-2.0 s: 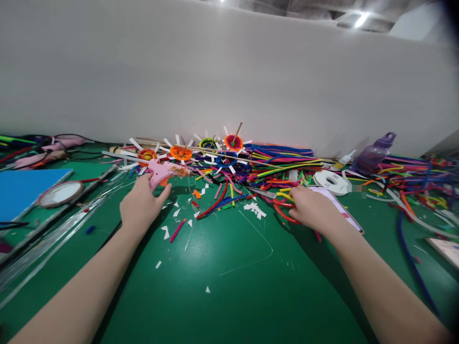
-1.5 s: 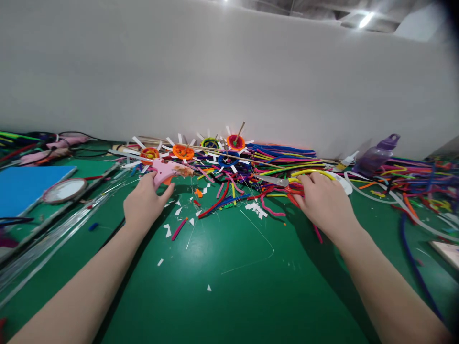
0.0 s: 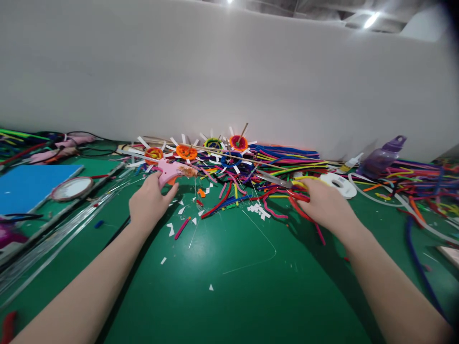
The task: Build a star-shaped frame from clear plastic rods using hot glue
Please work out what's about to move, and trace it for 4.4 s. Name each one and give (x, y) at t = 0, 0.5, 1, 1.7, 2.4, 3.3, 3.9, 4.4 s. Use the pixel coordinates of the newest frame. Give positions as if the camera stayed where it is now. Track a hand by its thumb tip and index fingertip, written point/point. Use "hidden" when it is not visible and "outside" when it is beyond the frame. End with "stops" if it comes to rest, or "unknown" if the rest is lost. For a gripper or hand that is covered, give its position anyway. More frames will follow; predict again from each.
pink hot glue gun: (171, 170) (172, 171) (171, 176) (168, 182) (168, 182) (170, 179) (178, 172) (203, 171)
red and yellow scissors: (294, 187) (291, 188) (275, 191) (269, 194) (295, 179) (276, 189) (264, 198) (263, 209)
left hand: (176, 184)/(161, 172) (177, 185)/(162, 172) (176, 188)/(163, 183) (218, 190)/(216, 190) (220, 188)/(216, 193) (166, 184)/(161, 189) (175, 180)/(169, 178) (201, 179)/(190, 177)
right hand: (296, 195)/(297, 188) (281, 193)/(292, 190) (275, 198)/(285, 193) (268, 201)/(280, 193) (286, 188)/(298, 183) (269, 197)/(284, 187) (263, 207)/(275, 200) (254, 215)/(272, 219)

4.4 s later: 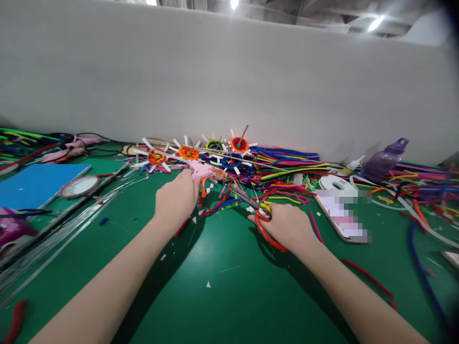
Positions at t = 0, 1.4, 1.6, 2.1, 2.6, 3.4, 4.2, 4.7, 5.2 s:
pink hot glue gun: (202, 171) (210, 173) (208, 172) (195, 164) (189, 161) (189, 163) (190, 164) (189, 160) (185, 168)
red and yellow scissors: (261, 209) (262, 210) (263, 209) (274, 202) (287, 186) (290, 187) (306, 191) (300, 190) (290, 192)
left hand: (201, 178)/(190, 177) (207, 180)/(196, 180) (206, 180)/(195, 179) (192, 172)/(181, 171) (187, 168)/(176, 165) (188, 170)/(178, 168) (187, 171)/(178, 168) (188, 169)/(179, 165) (182, 179)/(174, 169)
right hand: (252, 215)/(270, 219) (252, 215)/(272, 222) (253, 214)/(272, 222) (265, 202)/(283, 214) (276, 191)/(292, 194) (290, 195)/(301, 184) (304, 199)/(319, 197) (296, 198)/(308, 196) (292, 199)/(301, 193)

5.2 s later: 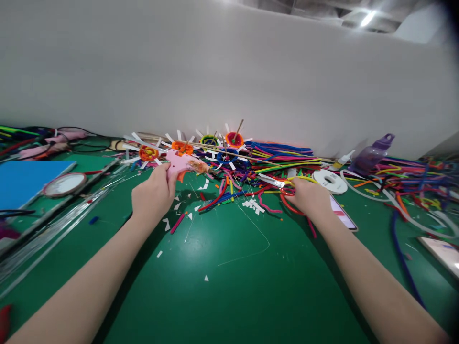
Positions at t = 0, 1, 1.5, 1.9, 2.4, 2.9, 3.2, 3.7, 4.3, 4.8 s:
pink hot glue gun: (180, 163) (154, 165) (153, 165) (155, 165) (158, 167) (158, 167) (157, 167) (156, 167) (145, 163) (136, 161)
red and yellow scissors: (285, 186) (288, 194) (282, 167) (280, 183) (279, 182) (281, 186) stops
bunch of red, blue and yellow pipe cleaners: (222, 195) (222, 195) (222, 195) (222, 195) (222, 195) (222, 195) (222, 195) (222, 195) (219, 200) (223, 182)
left hand: (177, 175)/(168, 165) (150, 176)/(138, 166) (151, 177)/(139, 167) (152, 177)/(141, 168) (156, 179)/(143, 168) (155, 180)/(142, 168) (154, 180)/(143, 169) (153, 179)/(143, 168) (143, 175)/(131, 165) (135, 174)/(123, 166)
right hand: (287, 193)/(295, 187) (282, 202)/(296, 197) (277, 174)/(290, 170) (276, 188)/(289, 185) (272, 194)/(275, 191) (263, 227)/(263, 230) (262, 228)/(261, 228) (254, 223)/(257, 229) (222, 202)/(222, 200) (229, 181)/(230, 182)

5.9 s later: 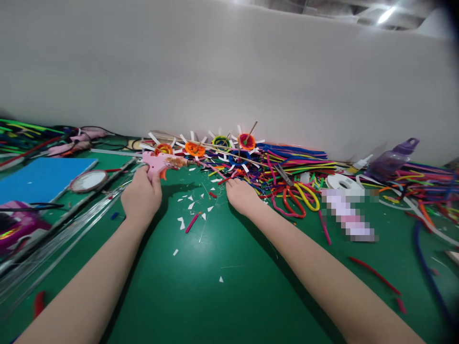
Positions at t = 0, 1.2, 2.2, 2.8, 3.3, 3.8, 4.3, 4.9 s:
pink hot glue gun: (158, 163) (177, 169) (184, 171) (183, 172) (190, 176) (199, 188) (215, 197) (225, 209)
thin clear plastic rod: (270, 242) (270, 242) (268, 230) (264, 237) (264, 231) (258, 223) stops
bunch of red, blue and yellow pipe cleaners: (231, 178) (240, 184) stops
left hand: (158, 174)/(148, 166) (175, 179)/(165, 168) (181, 181)/(172, 171) (181, 183)/(172, 172) (187, 187)/(179, 176) (198, 202)/(187, 190) (213, 215)/(204, 198) (218, 222)/(212, 209)
right hand: (231, 190)/(227, 188) (281, 291)/(284, 307) (267, 216)/(269, 218) (275, 223)/(275, 216) (267, 212)/(269, 213) (261, 204)/(259, 205) (263, 206)/(262, 205) (266, 204)/(263, 204)

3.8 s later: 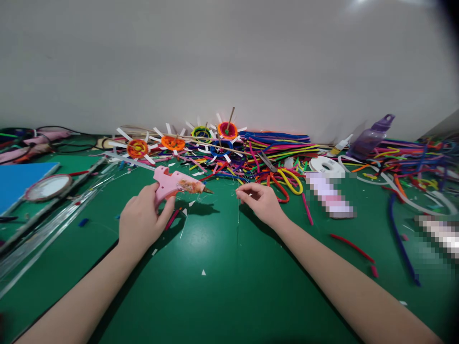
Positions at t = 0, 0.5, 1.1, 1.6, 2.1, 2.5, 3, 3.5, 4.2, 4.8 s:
pink hot glue gun: (174, 183) (191, 191) (203, 202) (207, 205) stops
left hand: (172, 198)/(160, 186) (190, 209)/(178, 193) (197, 216)/(188, 204) (198, 219)/(195, 204) (199, 218)/(194, 207) stops

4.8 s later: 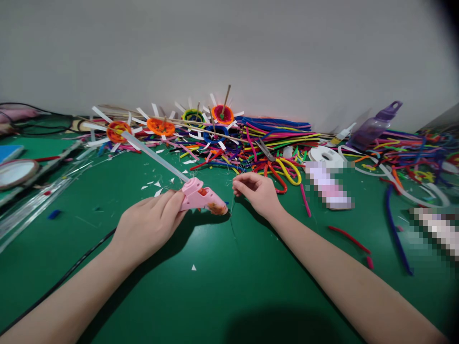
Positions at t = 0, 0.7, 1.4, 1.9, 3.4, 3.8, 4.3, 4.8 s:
pink hot glue gun: (199, 197) (202, 199) (200, 199) (199, 197) (200, 197) (195, 195) (140, 162) (121, 156)
left hand: (184, 208)/(182, 200) (186, 208)/(185, 200) (185, 209)/(182, 201) (183, 209)/(181, 200) (184, 208)/(182, 201) (178, 207)/(177, 199) (141, 179)/(127, 163) (126, 168)/(110, 172)

